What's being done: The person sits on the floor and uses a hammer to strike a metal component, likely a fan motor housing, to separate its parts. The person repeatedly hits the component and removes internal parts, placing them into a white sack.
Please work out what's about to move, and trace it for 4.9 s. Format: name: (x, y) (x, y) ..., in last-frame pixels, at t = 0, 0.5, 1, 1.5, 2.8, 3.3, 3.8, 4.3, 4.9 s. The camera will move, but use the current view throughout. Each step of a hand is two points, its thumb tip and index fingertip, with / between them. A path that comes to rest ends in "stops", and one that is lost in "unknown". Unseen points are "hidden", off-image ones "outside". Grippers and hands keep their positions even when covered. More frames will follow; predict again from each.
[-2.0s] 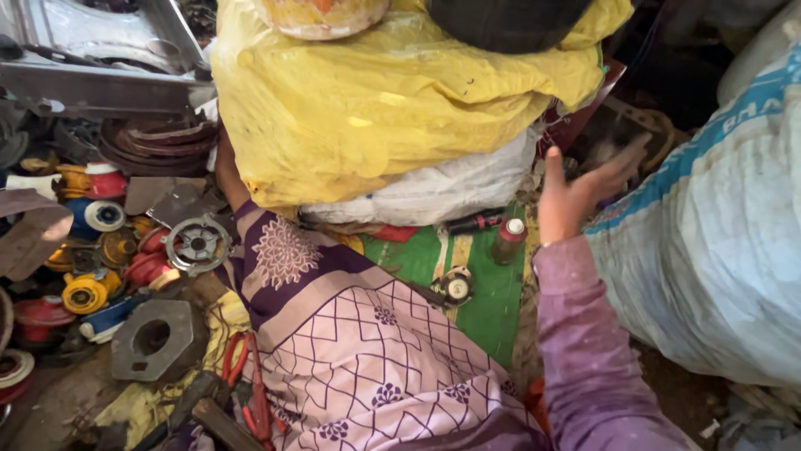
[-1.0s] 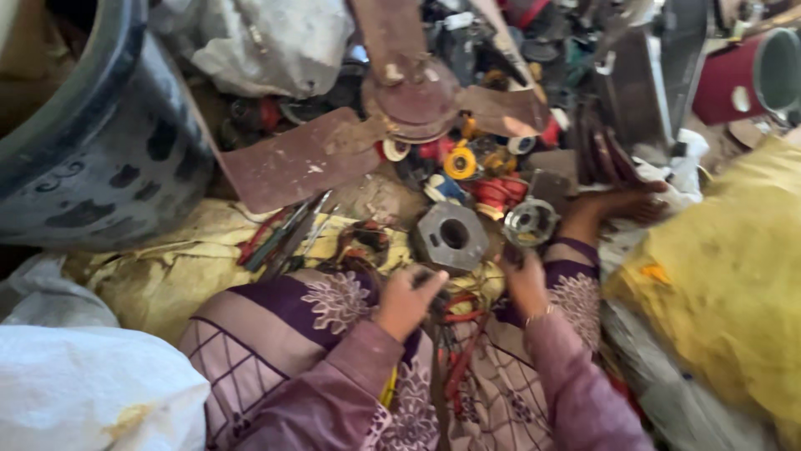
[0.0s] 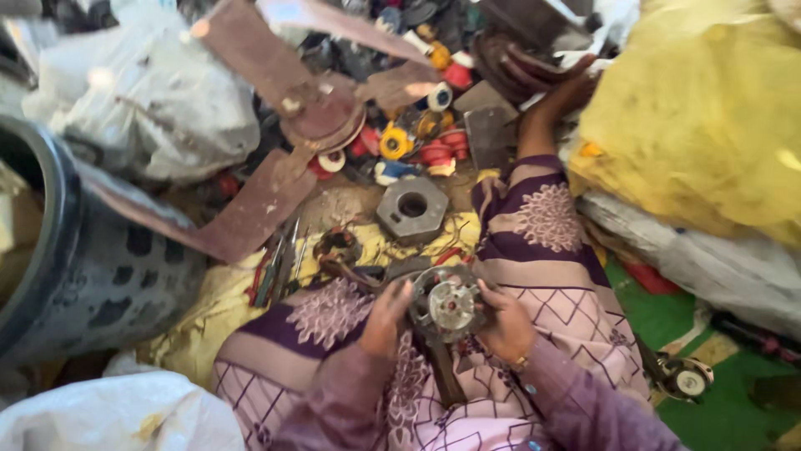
round silver metal motor housing: (449, 303) (447, 310) (456, 309) (452, 309) (414, 305) (403, 187) (409, 198) (402, 204) (402, 204)
wooden-handled hammer: (439, 357) (439, 357) (439, 357) (439, 357) (439, 357) (439, 357) (439, 357) (418, 326) (404, 314)
left hand: (410, 289)/(420, 278) (443, 325)/(414, 279) (479, 348)/(431, 273) (464, 349)/(430, 288) (382, 304)/(416, 291) (420, 208)/(381, 179) (421, 221)/(389, 184) (288, 247)/(289, 244) (303, 236)/(308, 237)
right hand: (479, 277)/(459, 269) (475, 282)/(461, 273) (482, 281)/(468, 273) (489, 283)/(467, 273) (488, 277)/(476, 283) (480, 281)/(471, 287) (475, 282)/(467, 286) (425, 324)/(430, 316) (427, 297)/(418, 306)

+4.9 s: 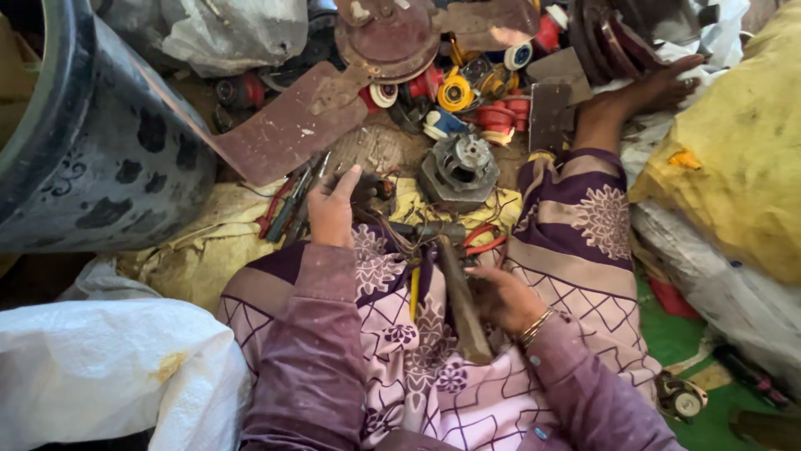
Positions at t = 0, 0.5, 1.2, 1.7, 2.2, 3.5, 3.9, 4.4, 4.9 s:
round silver metal motor housing: (466, 159) (466, 159) (466, 159) (466, 159) (466, 159) (494, 166) (495, 171) stops
wooden-handled hammer: (458, 288) (490, 295) (511, 198) (695, 156) (505, 204) (505, 337) stops
left hand: (355, 172)/(358, 174) (355, 172)/(358, 175) (354, 174)/(357, 174) (358, 178)/(360, 181) (359, 177)/(361, 180) (516, 197)/(543, 174) (528, 192)/(528, 176) unknown
right hand: (475, 272)/(458, 278) (473, 315)/(475, 300) (527, 175)/(539, 186) (668, 209)/(634, 224) (537, 215)/(540, 233) (511, 269)/(504, 267) (523, 272)/(512, 275) (549, 275)/(540, 272) (532, 314)/(522, 308)

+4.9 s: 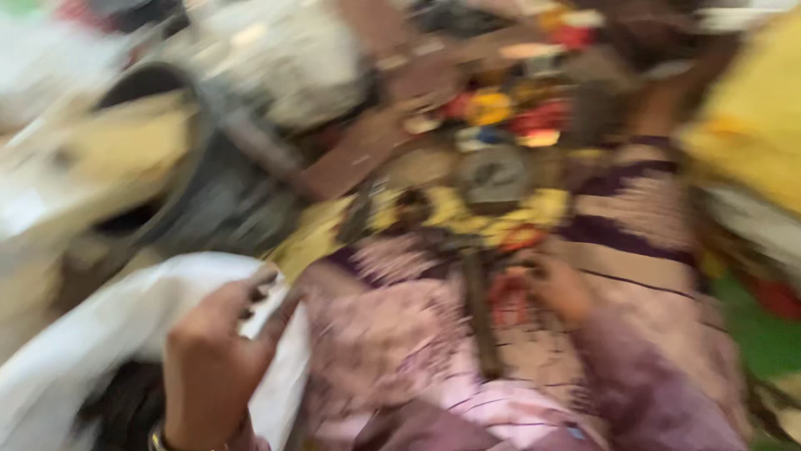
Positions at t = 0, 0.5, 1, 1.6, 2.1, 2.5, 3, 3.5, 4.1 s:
round silver metal motor housing: (493, 173) (493, 173) (493, 173) (493, 173) (493, 173) (493, 173) (510, 180) (560, 257) (552, 261)
small dark metal fragments: hidden hidden hidden (483, 117) (491, 118) (497, 120) (491, 174) hidden hidden
left hand: (295, 300)/(264, 275) (546, 170)/(543, 168) (530, 178)/(528, 176) (497, 118)/(492, 117) (500, 129)/(498, 132) (511, 123)/(500, 113) (530, 186)/(512, 164) (223, 256)/(202, 246) (200, 268)/(184, 276)
right hand: (516, 277)/(514, 276) (521, 261)/(522, 265) (537, 255)/(534, 258) (548, 242)/(541, 249) (548, 246)/(541, 251) (542, 248)/(536, 255) (556, 224)/(530, 236) (624, 219)/(537, 219) (595, 225)/(523, 232)

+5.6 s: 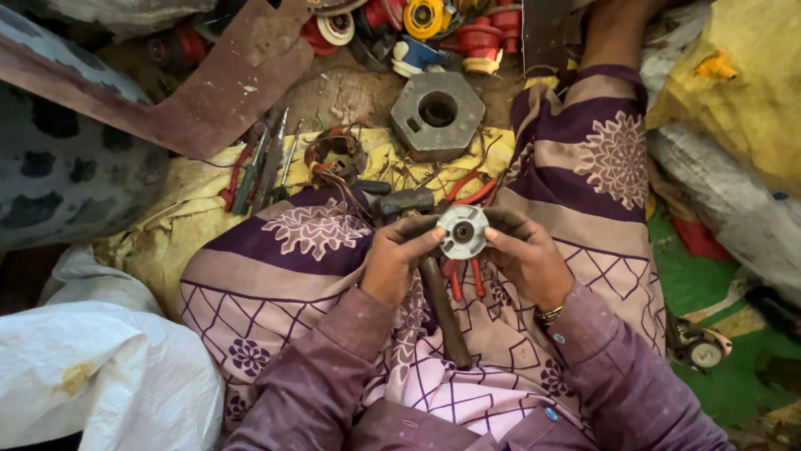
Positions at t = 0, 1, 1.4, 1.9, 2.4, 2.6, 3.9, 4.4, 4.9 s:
round silver metal motor housing: (463, 232) (468, 241) (474, 238) (473, 242) (467, 243) (466, 242) (410, 122) (401, 126) (379, 119)
wooden-handled hammer: (436, 286) (436, 286) (436, 286) (436, 286) (436, 286) (436, 286) (436, 286) (436, 286) (420, 246)
left hand: (438, 235)/(443, 220) (443, 247)/(445, 230) (441, 244)/(450, 230) (449, 244)/(435, 221) (449, 240)/(442, 232) (449, 241)/(440, 233) (417, 145)/(385, 112) (417, 141)/(383, 102) (291, 136)/(292, 133)
right hand: (493, 231)/(480, 214) (501, 240)/(487, 220) (503, 234)/(480, 221) (490, 241)/(471, 252) (490, 247)/(470, 249) (495, 232)/(474, 243) (496, 224)/(475, 238) (470, 225)/(464, 222) (432, 282)/(442, 238)

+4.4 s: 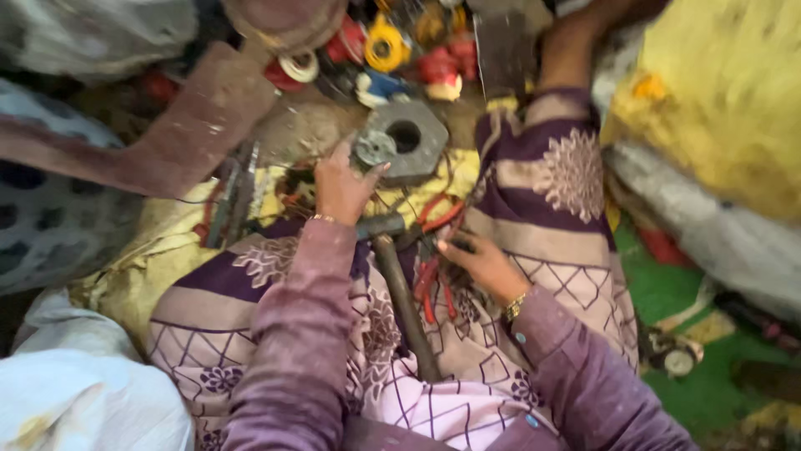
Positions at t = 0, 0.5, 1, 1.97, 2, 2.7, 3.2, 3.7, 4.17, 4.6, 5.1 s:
round silver metal motor housing: (373, 150) (346, 148) (381, 145) (365, 142) (365, 142) (365, 142) (365, 142) (396, 134) (400, 138) (388, 143) (382, 142)
wooden-handled hammer: (400, 291) (384, 276) (415, 282) (404, 151) (418, 137) (464, 167) (410, 158) (491, 218) (505, 253) (506, 252) (762, 146)
left hand: (391, 164)/(356, 127) (259, 165)/(262, 161) (405, 162)/(377, 108) (352, 108)/(357, 115) (352, 109)/(356, 116) (344, 118)/(342, 114) (350, 120)/(334, 93) (418, 152)/(387, 102) (421, 162)/(392, 110) (406, 138)/(376, 117) (356, 123)/(355, 108)
right hand: (444, 245)/(440, 242) (409, 302)/(419, 258) (422, 288)/(428, 278) (435, 188)/(452, 160) (444, 182)/(461, 163) (479, 197)/(499, 162) (426, 173)/(454, 123) (493, 239)/(513, 206) (493, 267)/(519, 226) (503, 259)/(506, 245) (549, 189)/(588, 142)

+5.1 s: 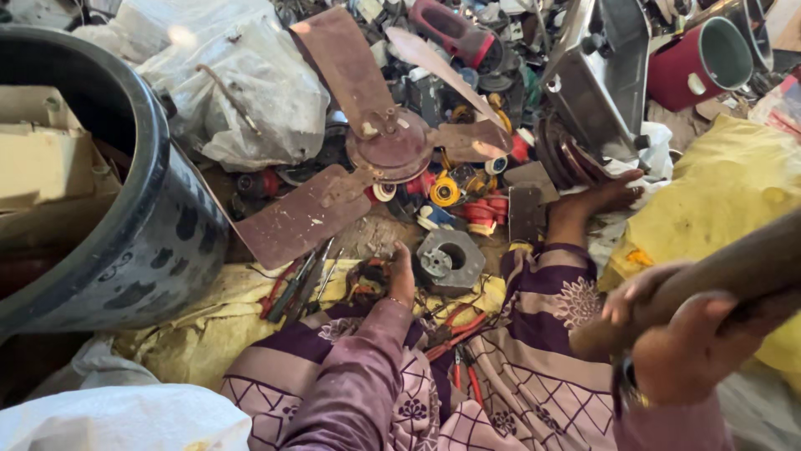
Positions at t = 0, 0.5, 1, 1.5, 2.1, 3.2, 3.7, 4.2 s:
wooden-handled hammer: (707, 282) (484, 291) (664, 207) (562, 258) (468, 282) (532, 244) (458, 284) (691, 206)
left hand: (404, 236)/(398, 225) (395, 229)/(391, 238) (396, 234)/(390, 244) (387, 235)/(386, 244) (393, 234)/(387, 239) (402, 235)/(390, 238) (406, 233)/(389, 235) (405, 240)/(388, 239)
right hand: (571, 301)/(595, 273) (483, 306)/(487, 284) (494, 282)/(503, 267) (558, 295)/(546, 305) (469, 302)/(474, 277) (528, 287)/(520, 284) (468, 295)/(481, 277) (660, 265)/(653, 261)

